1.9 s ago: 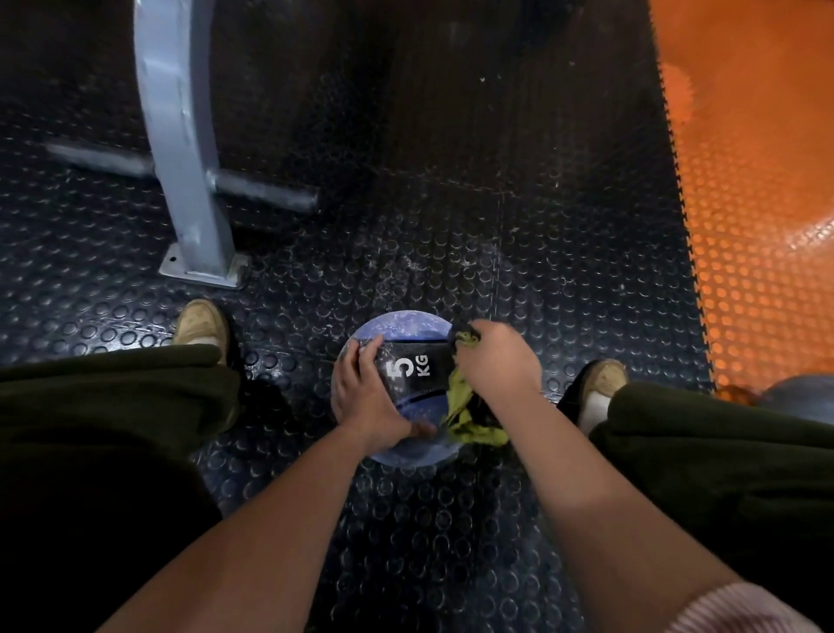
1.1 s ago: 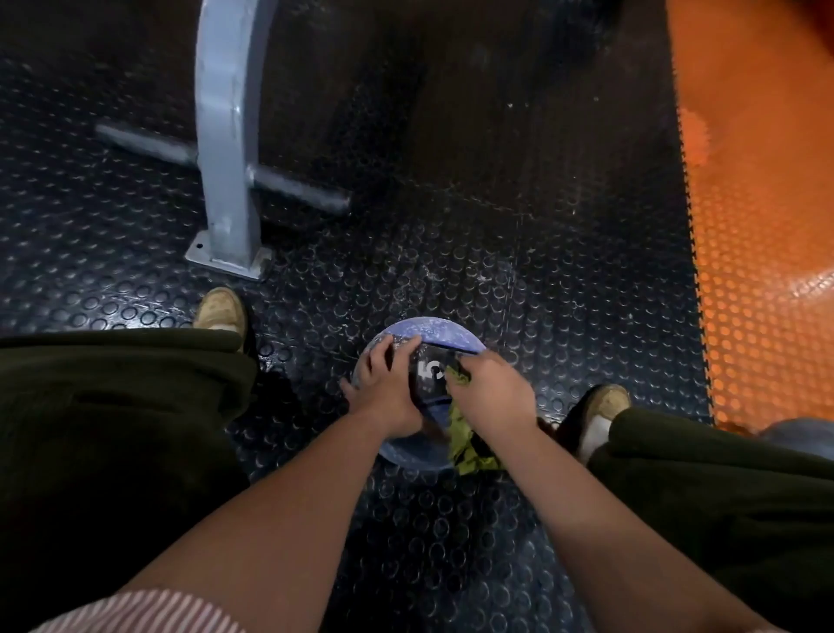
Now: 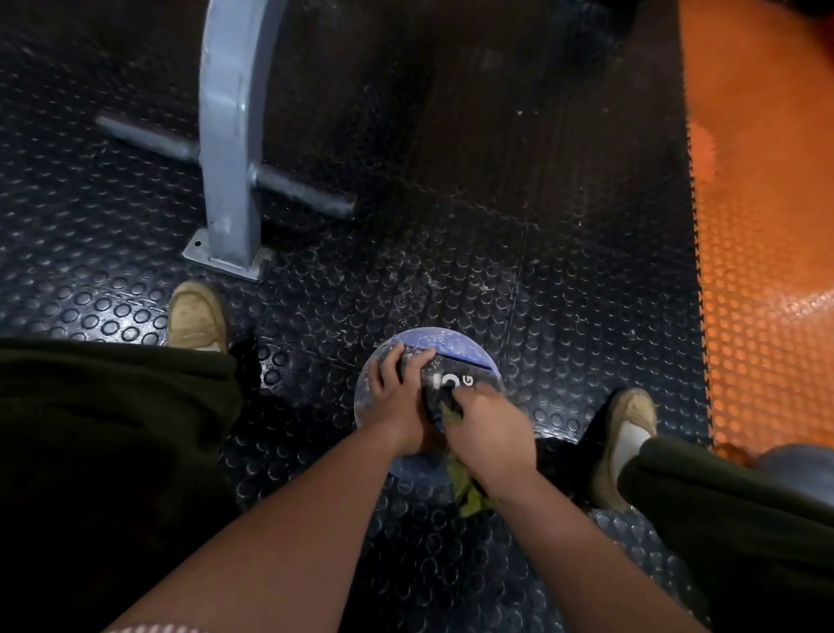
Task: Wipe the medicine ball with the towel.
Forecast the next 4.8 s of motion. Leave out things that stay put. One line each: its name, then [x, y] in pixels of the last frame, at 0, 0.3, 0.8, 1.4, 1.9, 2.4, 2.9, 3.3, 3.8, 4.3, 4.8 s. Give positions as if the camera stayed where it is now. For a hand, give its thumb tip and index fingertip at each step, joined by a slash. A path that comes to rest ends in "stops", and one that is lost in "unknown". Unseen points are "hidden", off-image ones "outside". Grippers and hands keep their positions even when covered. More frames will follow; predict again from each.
yellow-green and black towel: [464, 467] [458, 423] [464, 473] [463, 489] [492, 463] [485, 436] [489, 433] [484, 437] [460, 433] [427, 433] [461, 450]
left hand: [439, 430]/[431, 349] [437, 443]/[430, 352] [424, 431]/[426, 348] [419, 429]/[424, 348] [444, 438]/[423, 345] [433, 432]/[423, 348] [439, 444]/[432, 354] [433, 440]/[428, 355] [435, 442]/[408, 352] [423, 419]/[399, 352] [426, 438]/[407, 347]
right hand: [449, 403]/[453, 392] [462, 364]/[455, 360] [447, 410]/[450, 396] [445, 424]/[447, 410] [481, 399]/[478, 386] [486, 375]/[480, 371] [487, 371]/[484, 368] [479, 374]/[476, 372] [468, 369]/[462, 366] [434, 367]/[431, 362] [473, 388]/[473, 389]

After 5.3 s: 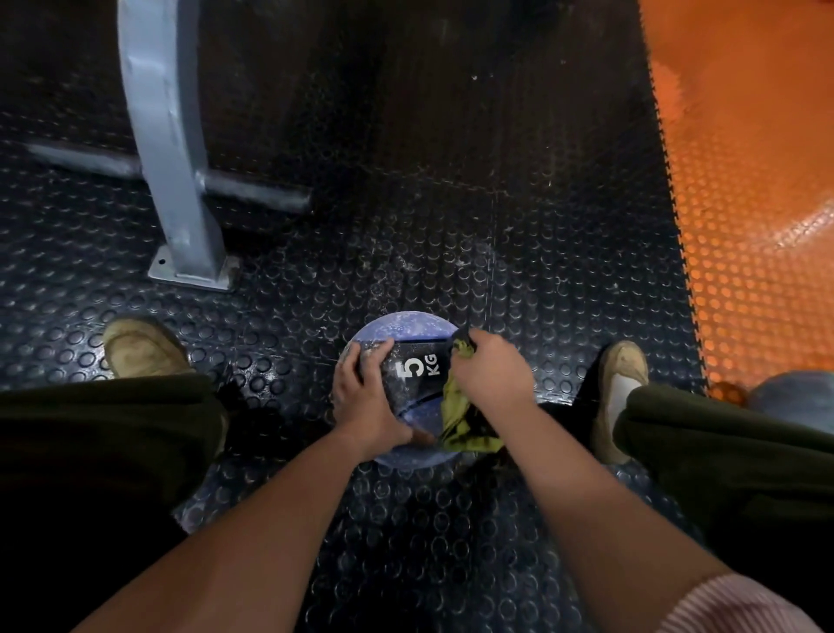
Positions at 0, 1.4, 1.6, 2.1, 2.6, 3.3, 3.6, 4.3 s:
blue and black 5 kg medicine ball: [409, 390] [427, 390] [428, 392] [427, 389] [426, 389] [427, 390] [421, 387] [422, 384]
yellow-green and black towel: [461, 411] [478, 429] [468, 394] [460, 396] [463, 429] [456, 400] [452, 458] [459, 464]
left hand: [426, 428]/[389, 337] [426, 414]/[422, 328] [459, 437]/[419, 334] [456, 426]/[411, 333] [429, 412]/[416, 332] [437, 415]/[412, 329] [420, 414]/[405, 328] [420, 402]/[406, 322]
right hand: [461, 347]/[460, 343] [453, 361]/[453, 359] [454, 335]/[448, 333] [444, 336]/[437, 327] [451, 362]/[449, 357] [449, 336]/[444, 333] [436, 386]/[440, 371] [442, 399]/[445, 381]

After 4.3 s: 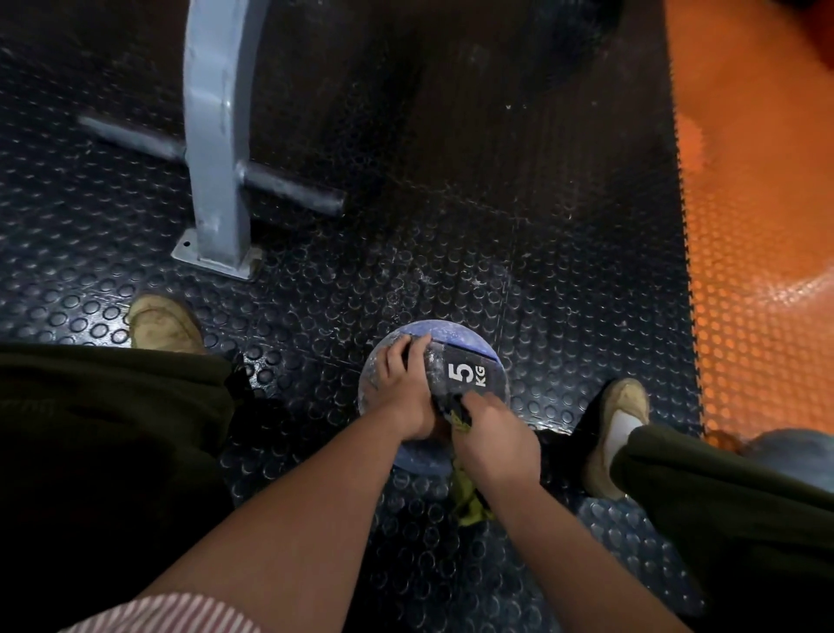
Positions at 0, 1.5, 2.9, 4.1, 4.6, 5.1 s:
yellow-green and black towel: [465, 480] [484, 432] [478, 426] [466, 411] [469, 416] [477, 425]
left hand: [430, 414]/[425, 333] [439, 433]/[417, 347] [455, 452]/[436, 345] [458, 458]/[427, 344] [456, 452]/[430, 344] [451, 431]/[430, 343]
right hand: [455, 414]/[459, 396] [482, 367]/[481, 362] [469, 361]/[462, 348] [456, 349]/[448, 334] [463, 355]/[454, 344] [471, 363]/[465, 355]

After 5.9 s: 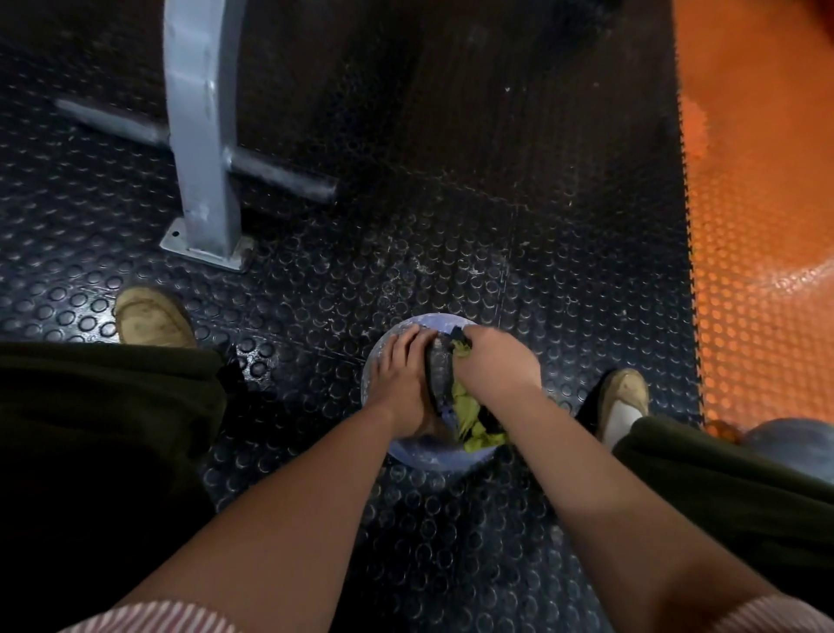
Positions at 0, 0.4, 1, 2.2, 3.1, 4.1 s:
yellow-green and black towel: [470, 410] [476, 479] [480, 464] [487, 433] [460, 403] [462, 423]
left hand: [455, 422]/[428, 326] [430, 409]/[427, 322] [443, 419]/[429, 326] [440, 426]/[430, 333] [451, 440]/[424, 331] [447, 440]/[418, 338]
right hand: [465, 348]/[458, 339] [455, 425]/[456, 403] [467, 398]/[470, 386] [486, 368]/[484, 369] [450, 341]/[445, 334] [461, 356]/[454, 347]

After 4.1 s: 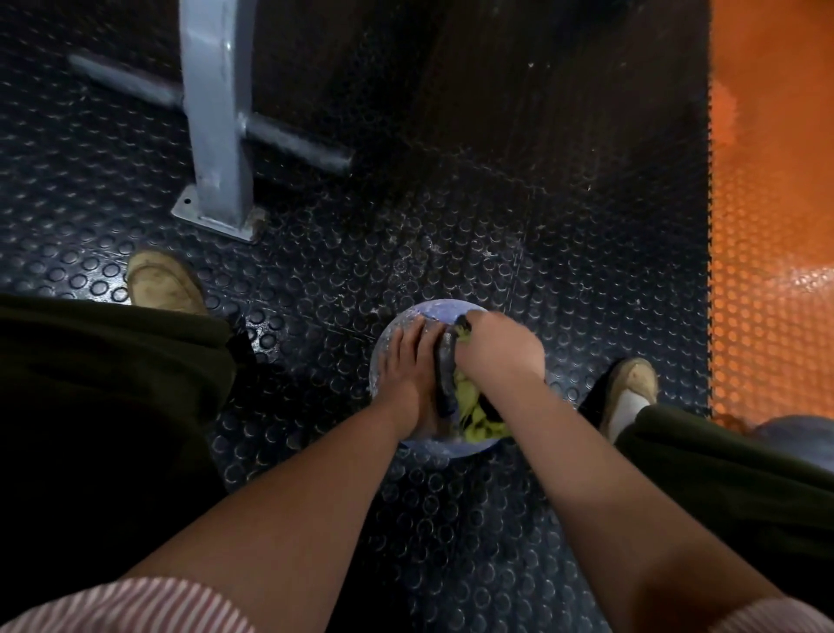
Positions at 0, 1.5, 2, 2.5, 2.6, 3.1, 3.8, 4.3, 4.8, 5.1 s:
yellow-green and black towel: [472, 402] [481, 450] [475, 414] [478, 403] [478, 389] [473, 463] [481, 457] [482, 416] [471, 414] [529, 429]
left hand: [455, 419]/[430, 316] [454, 394]/[450, 312] [443, 396]/[444, 307] [446, 412]/[446, 317] [455, 414]/[444, 312] [428, 389]/[449, 304] [446, 409]/[442, 310] [436, 403]/[443, 316] [451, 414]/[439, 317] [453, 424]/[443, 315]
right hand: [474, 335]/[467, 326] [471, 380]/[469, 375] [472, 347]/[468, 352] [483, 339]/[476, 337] [481, 324]/[473, 322] [466, 418]/[471, 409] [473, 391]/[476, 377] [487, 348]/[486, 346] [473, 348]/[469, 348] [519, 360]/[525, 356]

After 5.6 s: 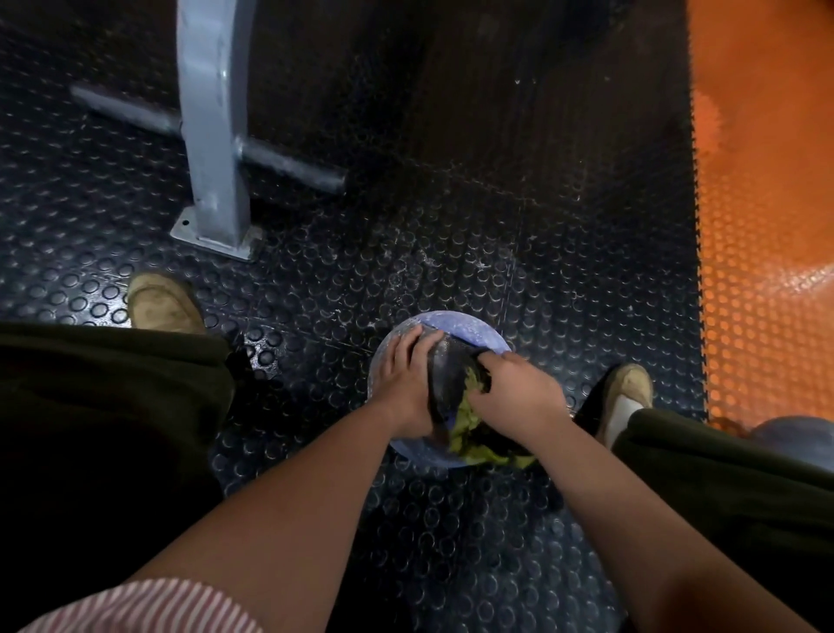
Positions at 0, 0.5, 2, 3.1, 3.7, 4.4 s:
yellow-green and black towel: [474, 428] [489, 437] [464, 421] [478, 477] [474, 428] [497, 424]
right hand: [470, 381]/[474, 359] [479, 368]/[476, 354] [475, 352]/[461, 332] [469, 407]/[466, 396] [482, 361]/[482, 344] [517, 362]/[518, 354]

